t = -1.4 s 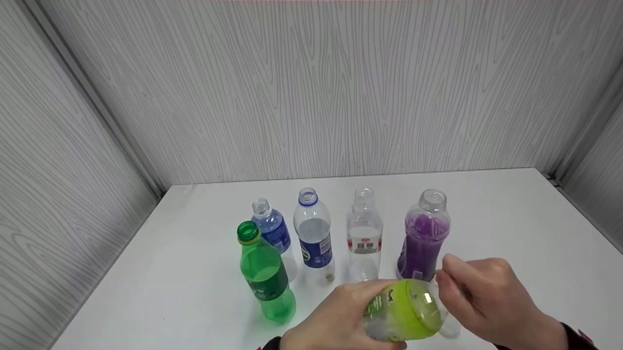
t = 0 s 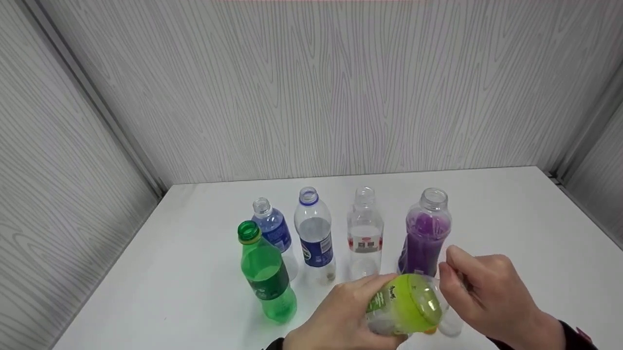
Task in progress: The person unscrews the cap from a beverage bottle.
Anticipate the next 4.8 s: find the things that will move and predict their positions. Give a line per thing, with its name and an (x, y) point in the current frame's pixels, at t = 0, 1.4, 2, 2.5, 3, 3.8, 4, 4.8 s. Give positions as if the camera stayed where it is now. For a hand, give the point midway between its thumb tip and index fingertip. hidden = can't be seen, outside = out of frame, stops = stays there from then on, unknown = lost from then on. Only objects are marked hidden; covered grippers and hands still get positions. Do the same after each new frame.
left hand: (405, 304) (404, 300) (406, 305) (398, 291) (410, 310) (399, 291) (401, 294) (404, 294)
right hand: (447, 270) (438, 266) (429, 260) (428, 262) (428, 272) (425, 260) (428, 262) (442, 241)

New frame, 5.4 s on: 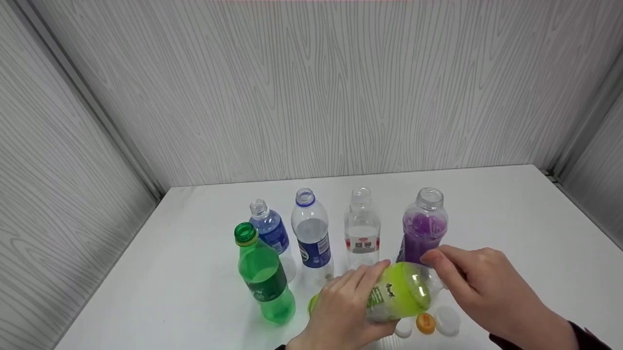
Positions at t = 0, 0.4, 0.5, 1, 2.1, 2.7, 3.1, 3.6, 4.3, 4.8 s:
clear bottle with lime-green label: (380, 296) (384, 306) (384, 306) (379, 294) (383, 303) (380, 292) (376, 289) (374, 286) stops
small silver-white bottle cap: hidden hidden hidden hidden hidden hidden (480, 259) (484, 281) (481, 307) (479, 312)
left hand: (391, 288) (402, 298) (403, 299) (390, 287) (402, 296) (393, 283) (388, 278) stops
right hand: (427, 265) (424, 263) (423, 263) (428, 245) (426, 259) (444, 238) (456, 255) (466, 282) (468, 309) (468, 312)

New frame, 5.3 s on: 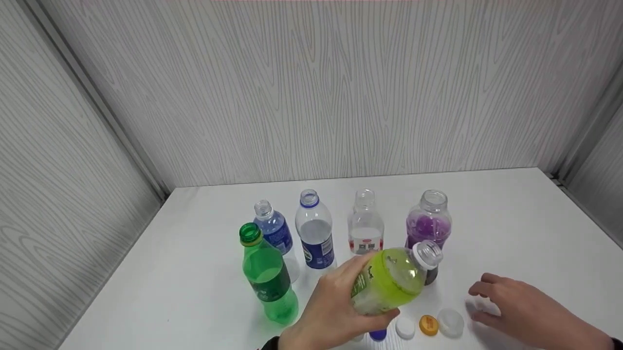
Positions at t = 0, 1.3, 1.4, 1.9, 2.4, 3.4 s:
left hand: (388, 276) (397, 282) (396, 282) (385, 266) (381, 262) (378, 261)
right hand: (468, 303) (416, 261) (413, 262) (395, 253) (380, 246) (373, 244)

